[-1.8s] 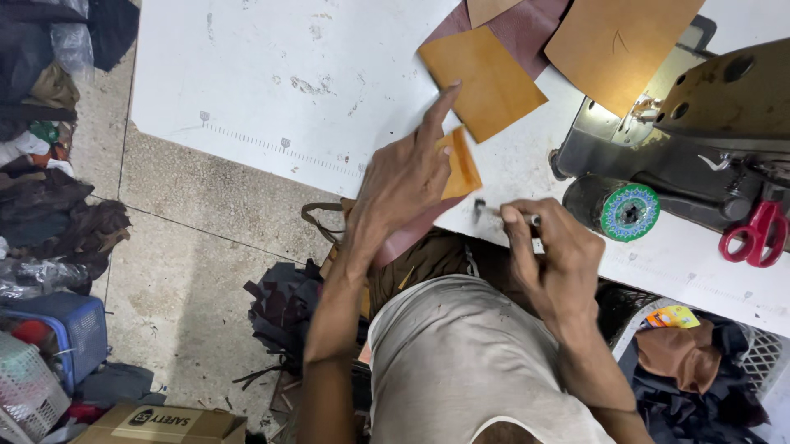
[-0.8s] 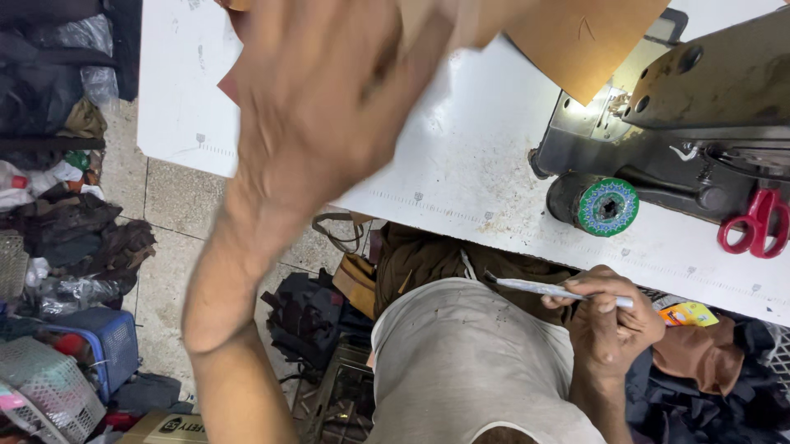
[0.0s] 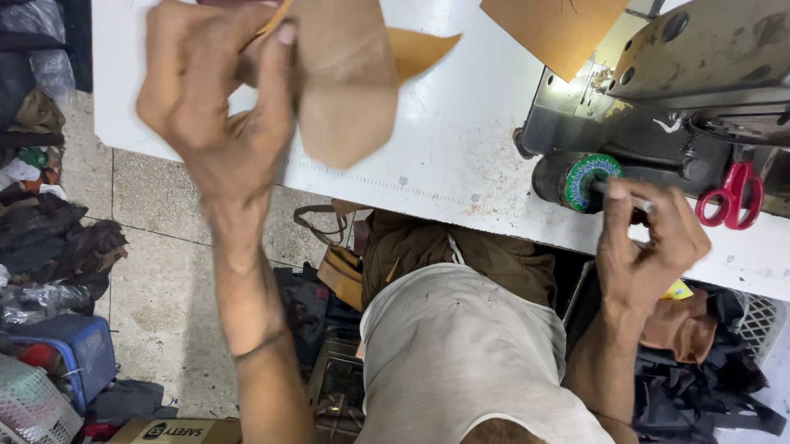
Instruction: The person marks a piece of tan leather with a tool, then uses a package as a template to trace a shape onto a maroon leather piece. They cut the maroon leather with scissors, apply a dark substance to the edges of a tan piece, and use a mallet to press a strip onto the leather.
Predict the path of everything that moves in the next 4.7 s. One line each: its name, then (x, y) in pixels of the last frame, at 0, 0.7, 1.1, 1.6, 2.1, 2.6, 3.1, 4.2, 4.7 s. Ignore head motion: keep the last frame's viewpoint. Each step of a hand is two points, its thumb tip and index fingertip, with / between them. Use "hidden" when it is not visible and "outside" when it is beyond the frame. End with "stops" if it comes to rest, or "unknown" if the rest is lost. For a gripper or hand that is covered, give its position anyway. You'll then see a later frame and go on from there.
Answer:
thin glue brush: (627, 197) (455, 187) (451, 167) (456, 129) (448, 206) (445, 188) (466, 152) (666, 209) (483, 157)
large beige and mustard leather piece: (352, 74) (341, 126) (349, 116) (347, 119) (346, 119) (344, 118) (343, 116) (380, 149) (383, 148)
left hand: (293, 53)/(286, 40) (372, 199)/(381, 175) (370, 191)/(386, 171) (369, 194)/(389, 173) (372, 195)/(389, 173) (369, 197)/(388, 173) (366, 196)/(385, 171) (379, 97)/(388, 50) (384, 92)/(376, 24)
right hand: (644, 205)/(646, 205) (477, 193)/(478, 183) (453, 163)/(460, 153) (459, 146)/(468, 138) (460, 198)/(455, 192) (480, 173)/(468, 177) (477, 155)/(476, 152) (692, 209)/(682, 200) (502, 160)/(503, 150)

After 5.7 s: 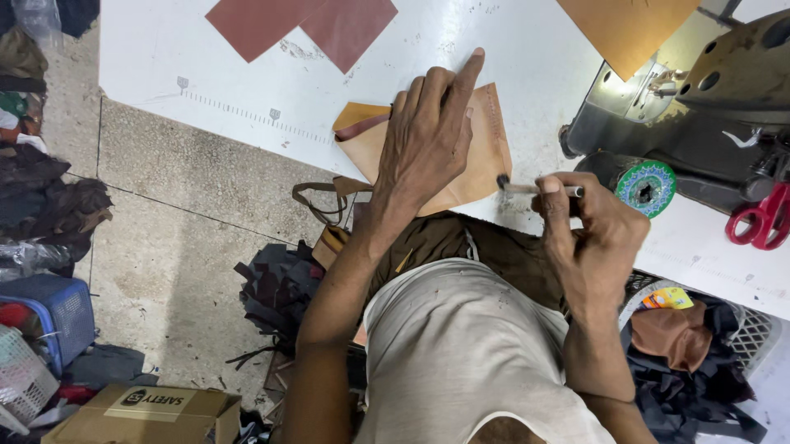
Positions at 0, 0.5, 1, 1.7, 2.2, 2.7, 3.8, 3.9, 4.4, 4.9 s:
thin glue brush: (539, 189) (538, 180) (684, 272) (645, 223) hidden hidden hidden hidden hidden hidden
black spool with green label: (631, 185) (631, 185) (631, 185) (617, 186) (788, 290) outside stops
large beige and mustard leather piece: (434, 150) (429, 148) (279, 1) outside outside outside hidden hidden hidden hidden
maroon leather panel with tan reverse: (625, 27) (625, 27) (625, 27) (625, 27) (625, 27) (625, 27) (446, 51) (426, 54) (454, 67) (467, 72)
small yellow and orange packet: (667, 298) (667, 298) (667, 298) (667, 298) (667, 298) (667, 298) (667, 298) (667, 298) (677, 303) (670, 325)
brown fabric scrap: (669, 338) (669, 338) (669, 338) (669, 338) (669, 338) (669, 338) (669, 338) (669, 338) (669, 338) (694, 363)
left hand: (462, 115)/(472, 51) (461, 118)/(472, 69) outside (343, 279)/(328, 263) (346, 251)/(342, 242) (375, 225)/(383, 208) (531, 31)/(552, 11) (498, 71)/(527, 52) (429, 95)/(480, 82) (460, 118)/(482, 46)
right hand: (548, 169)/(545, 173) (545, 171)/(548, 173) (738, 285)/(711, 281) (578, 205)/(676, 197) (784, 305)/(776, 309) outside (639, 291)/(640, 286) (644, 293)/(642, 290) (642, 293)/(690, 295) (668, 328)/(674, 333)

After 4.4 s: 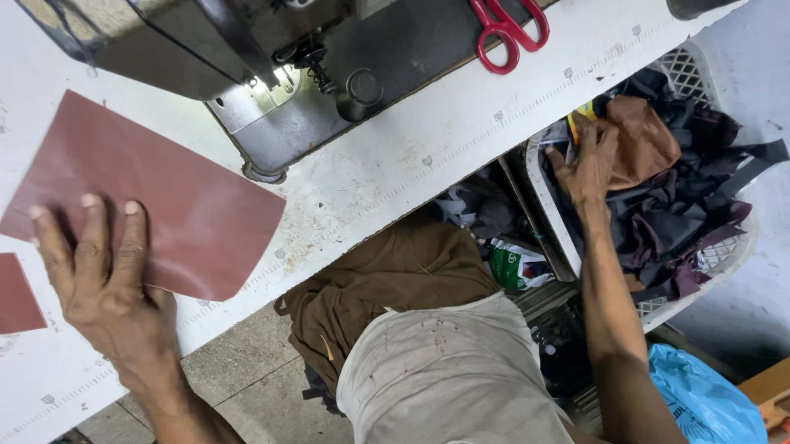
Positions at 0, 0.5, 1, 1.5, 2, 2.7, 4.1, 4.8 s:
maroon leather panel with tan reverse: (146, 197) (144, 200) (139, 198) (142, 197) (146, 205) (157, 206) (144, 216) (141, 215)
orange and white BIC package card: hidden hidden hidden hidden hidden (553, 135) (568, 159) (580, 169)
small yellow and orange packet: (580, 120) (598, 141) (601, 135) (588, 145) (600, 118) stops
brown fabric scrap: (639, 142) (657, 145) (648, 154) (648, 154) (648, 154) (648, 154) (638, 152) (647, 156)
left hand: (124, 257)/(139, 208) (162, 247)/(53, 219) (157, 252)/(34, 232) (144, 248)/(36, 222) (118, 245)/(42, 216) (164, 218)/(46, 192) (81, 251)/(50, 240) (75, 269)/(68, 265)
right hand: (543, 144)/(576, 106) (597, 147)/(606, 145) (549, 130)/(555, 132) (546, 172)/(558, 166) (548, 164)/(558, 149) (524, 174)/(525, 152) (570, 180)/(580, 167) (582, 173)/(598, 173)

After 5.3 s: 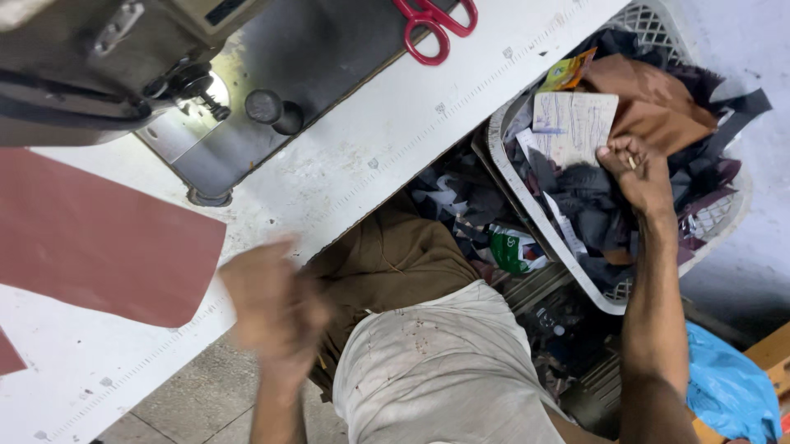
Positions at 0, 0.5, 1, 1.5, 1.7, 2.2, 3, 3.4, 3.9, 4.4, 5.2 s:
orange and white BIC package card: (574, 127) (543, 128) (430, 293) (190, 280) (134, 240) (203, 294) (140, 222) (143, 222) (146, 222) (155, 221) (163, 216)
cream tailor's chalk: (631, 160) (633, 188) (505, 221) (288, 276) (275, 259) (241, 218) hidden hidden (275, 165) (35, 212) (6, 263)
left hand: (301, 251)/(292, 227) (591, 163)/(614, 145) (460, 353)/(464, 374) (295, 306)/(281, 292) (242, 300)/(189, 293) (168, 313)/(141, 295) (177, 264)/(104, 239) (185, 262)/(113, 235) (190, 263)/(120, 235) (188, 263)/(111, 229) (210, 252)/(155, 197)
right hand: (593, 143)/(597, 145) (596, 166)/(596, 159) (619, 186)/(625, 187) (251, 291)/(260, 293) (196, 240)/(209, 253) (221, 222)/(239, 237) (168, 193)/(201, 186) (230, 169)/(249, 160) (279, 173)/(248, 139) (52, 216)/(40, 207) (32, 235)/outside

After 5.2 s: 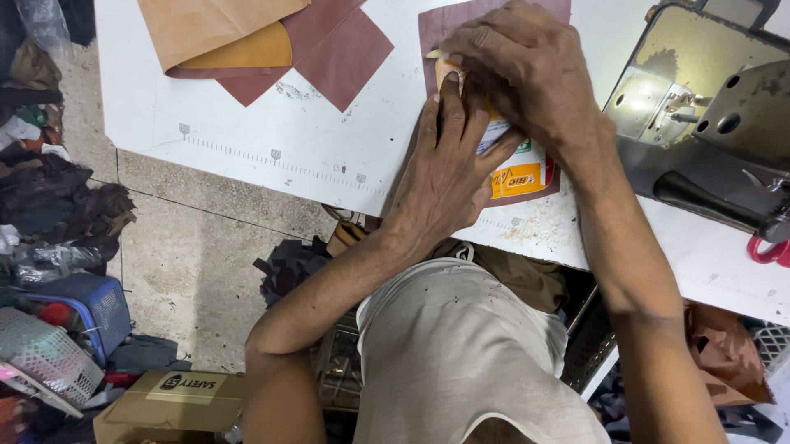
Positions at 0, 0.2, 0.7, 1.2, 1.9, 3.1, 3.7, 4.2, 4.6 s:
orange and white BIC package card: (496, 126) (496, 124) (495, 119) (493, 118) (492, 115) (522, 90) (498, 111) hidden hidden
cream tailor's chalk: (437, 54) (491, 45) (592, 36) (565, 35) (567, 228) (429, 65) hidden hidden hidden
left hand: (477, 176)/(525, 120) (479, 181)/(533, 113) (488, 182)/(541, 106) (514, 175)/(536, 107) (516, 174)/(538, 105) (502, 114)/(505, 73) (531, 112)/(538, 69) unknown
right hand: (471, 60)/(454, 38) (535, 54)/(512, 35) (608, 44)/(606, 37) (579, 47)/(587, 19) (560, 239)/(572, 223) (409, 75)/(430, 24) (436, 205)/(461, 188) (469, 219)/(491, 215) (461, 224)/(484, 220)

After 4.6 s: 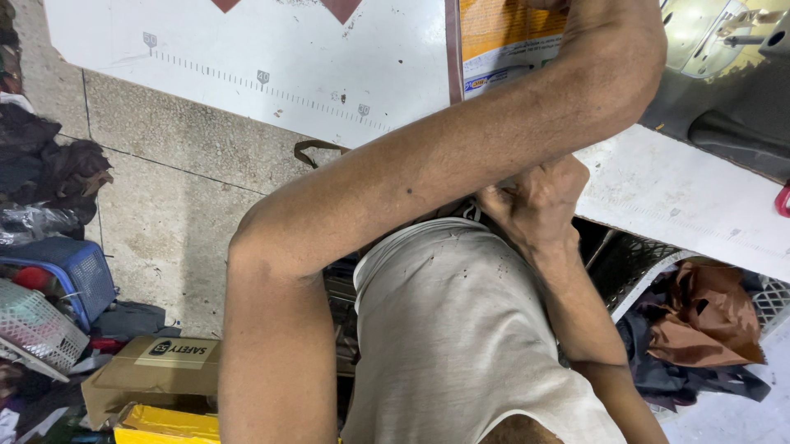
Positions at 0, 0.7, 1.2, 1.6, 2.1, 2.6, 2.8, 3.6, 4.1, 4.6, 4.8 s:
orange and white BIC package card: hidden (512, 56) (514, 54) (516, 53) (518, 51) (517, 51) (517, 46) (512, 50) (505, 58) (521, 64) (527, 63)
cream tailor's chalk: hidden hidden hidden hidden (548, 140) (603, 126) (611, 124) (587, 113) (570, 141) (616, 267) (584, 273)
right hand: (473, 168)/(499, 164) (504, 173)/(525, 160) (510, 161)/(511, 147) (511, 161)/(503, 157) (556, 153)/(542, 142) (616, 133)/(605, 122) (607, 134)/(621, 113) (589, 129)/(602, 108) (567, 153)/(577, 142) (633, 256)/(617, 247) (574, 258)/(560, 251)

